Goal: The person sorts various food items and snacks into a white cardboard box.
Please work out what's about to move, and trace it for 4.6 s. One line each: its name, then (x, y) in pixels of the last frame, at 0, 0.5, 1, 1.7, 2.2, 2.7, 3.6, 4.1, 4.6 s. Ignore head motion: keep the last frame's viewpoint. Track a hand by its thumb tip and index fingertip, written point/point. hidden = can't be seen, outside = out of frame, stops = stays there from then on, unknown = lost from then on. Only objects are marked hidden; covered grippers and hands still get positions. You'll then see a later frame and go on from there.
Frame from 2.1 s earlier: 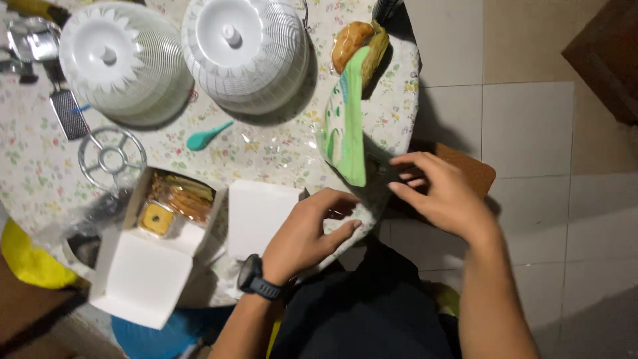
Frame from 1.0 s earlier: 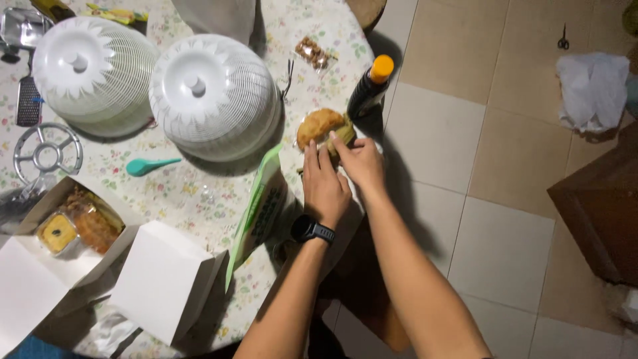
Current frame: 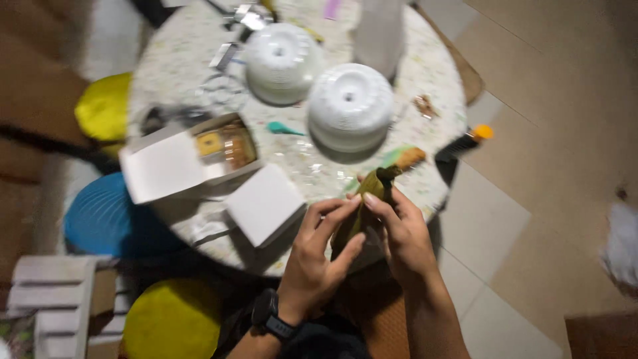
banana-leaf wrapped snack: (365, 199) (234, 181) (242, 143) (248, 142) (252, 141) (278, 144) stops
fried pastry in clear wrap: (409, 159) (409, 159) (409, 159) (409, 159) (409, 159) (409, 159) (409, 159) (443, 156) (411, 92)
left hand: (361, 239)/(355, 200) (212, 191)/(206, 176) (223, 145)/(218, 132) (235, 155)/(225, 139) (229, 154)/(230, 143) (235, 143)/(234, 136) (430, 123)/(430, 118) (441, 141)/(447, 135) (409, 101)/(401, 80)
right hand: (370, 200)/(361, 183) (220, 169)/(231, 166) (229, 132)/(242, 127) (235, 145)/(246, 130) (246, 143)/(252, 134) (255, 129)/(259, 124) (474, 145)/(481, 140) (448, 147)/(464, 154) (426, 106)/(432, 76)

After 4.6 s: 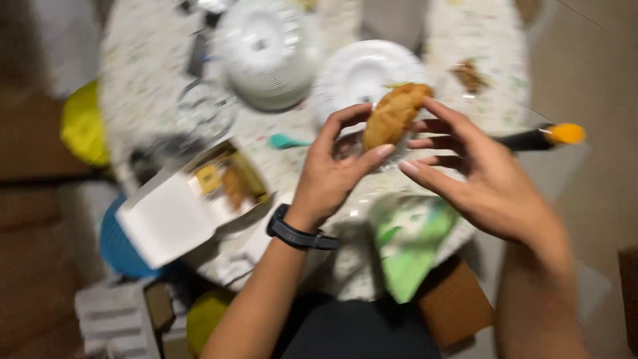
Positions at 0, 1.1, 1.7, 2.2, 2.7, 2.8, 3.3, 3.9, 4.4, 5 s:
fried pastry in clear wrap: (394, 115) (226, 182) (232, 181) (232, 180) (210, 181) (210, 180) (211, 177) (206, 169) stops
left hand: (385, 154)/(373, 111) (203, 203)/(191, 190) (212, 202)/(195, 178) (208, 207)/(200, 188) (193, 200)/(177, 181) (191, 198)/(174, 180) (182, 202)/(175, 188) (175, 198)/(172, 181) (298, 174)/(303, 147) (486, 87)/(487, 61)
right hand: (409, 171)/(423, 102) (206, 194)/(214, 177) (220, 195)/(223, 181) (221, 199)/(221, 178) (213, 188)/(211, 173) (203, 193)/(204, 175) (202, 184)/(207, 162) (208, 188)/(212, 168) (421, 204)/(436, 171) (500, 67)/(538, 50)

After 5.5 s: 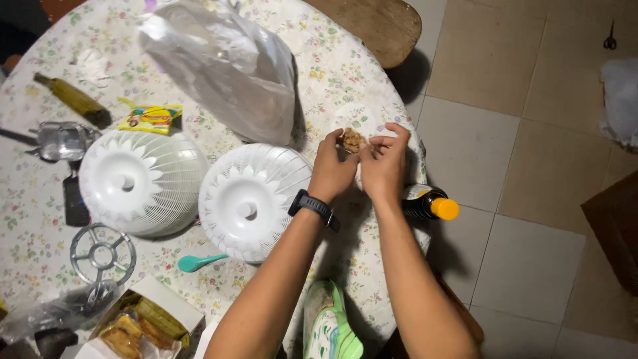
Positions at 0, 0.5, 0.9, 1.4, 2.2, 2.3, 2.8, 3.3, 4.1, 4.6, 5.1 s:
fried pastry in clear wrap: (122, 341) (122, 341) (122, 341) (122, 341) (116, 352) (117, 354) (111, 355) (124, 351) outside outside outside
small clear packet of peanuts: (352, 141) (208, 319) outside outside (125, 351) (123, 352) (122, 358) outside outside stops
left hand: (354, 154)/(338, 129) outside/(182, 312) outside outside outside outside outside outside outside outside outside
right hand: (363, 146)/(387, 125) outside/(170, 285) outside outside (82, 353)/(89, 336) (78, 355)/(80, 339) outside/(101, 351) outside outside outside outside/(122, 357)

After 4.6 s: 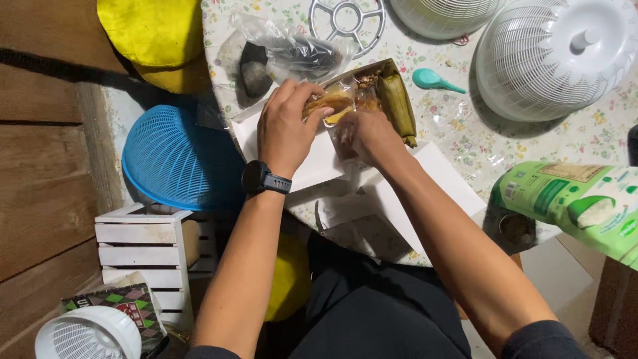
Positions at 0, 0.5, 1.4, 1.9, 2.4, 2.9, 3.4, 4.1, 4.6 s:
fried pastry in clear wrap: (328, 104) (333, 103) (348, 109) (350, 112) (351, 95) (413, 65) stops
left hand: (329, 111)/(318, 92) (334, 107)/(320, 94) (338, 123)/(325, 111) (342, 129)/(333, 106) (341, 131)/(334, 99) (434, 23)/outside outside outside outside
right hand: (354, 130)/(344, 120) (352, 135)/(360, 118) (351, 131)/(354, 109) (343, 135)/(349, 98) (349, 133)/(350, 108) (500, 5)/outside outside outside outside

